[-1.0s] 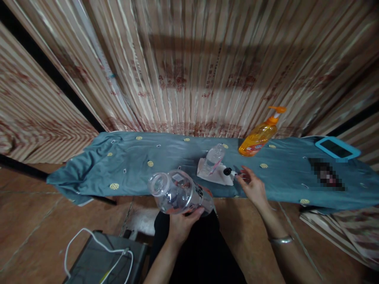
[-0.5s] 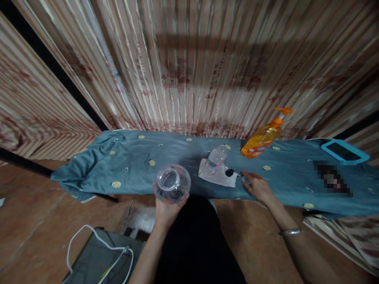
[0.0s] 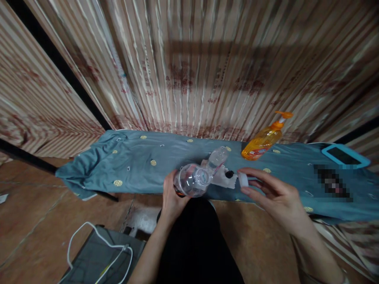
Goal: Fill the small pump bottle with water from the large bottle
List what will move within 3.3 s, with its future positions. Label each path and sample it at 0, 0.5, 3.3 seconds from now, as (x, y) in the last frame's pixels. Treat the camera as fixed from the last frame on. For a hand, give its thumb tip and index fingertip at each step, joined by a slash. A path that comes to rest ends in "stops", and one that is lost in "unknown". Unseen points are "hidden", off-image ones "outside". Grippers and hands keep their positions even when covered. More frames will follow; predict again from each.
large clear bottle with orange label: (191, 181) (197, 183) (163, 153)
white bottle cap: (236, 182) (223, 181) (159, 135)
black pump head: (229, 174) hidden (242, 164)
left hand: (192, 191)/(177, 171) (193, 191)/(184, 173) (225, 174)/(205, 151)

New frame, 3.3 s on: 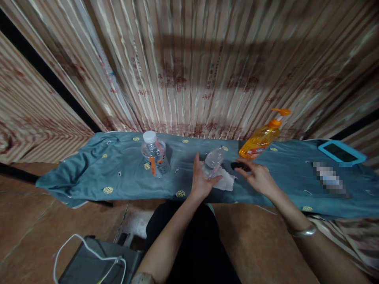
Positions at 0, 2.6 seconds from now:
black pump head: (239, 166) (220, 149)
left hand: (222, 177)/(200, 153) (216, 172)/(211, 157)
right hand: (233, 168)/(235, 161) (216, 155)/(222, 150)

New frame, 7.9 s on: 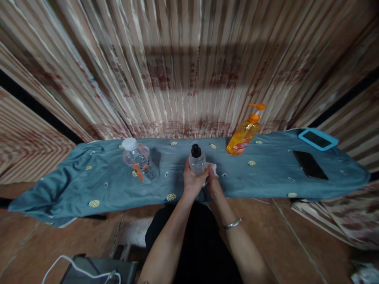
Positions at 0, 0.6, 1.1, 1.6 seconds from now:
small clear pump bottle: (197, 163) (193, 162) (205, 165) (246, 156)
black pump head: (196, 151) (193, 150) (207, 153) (261, 140)
white paper tissue: hidden (208, 179) (221, 172) (214, 175)
left hand: (207, 169)/(198, 159) (202, 168)/(195, 158) (213, 175)/(200, 151) (212, 174)/(202, 156)

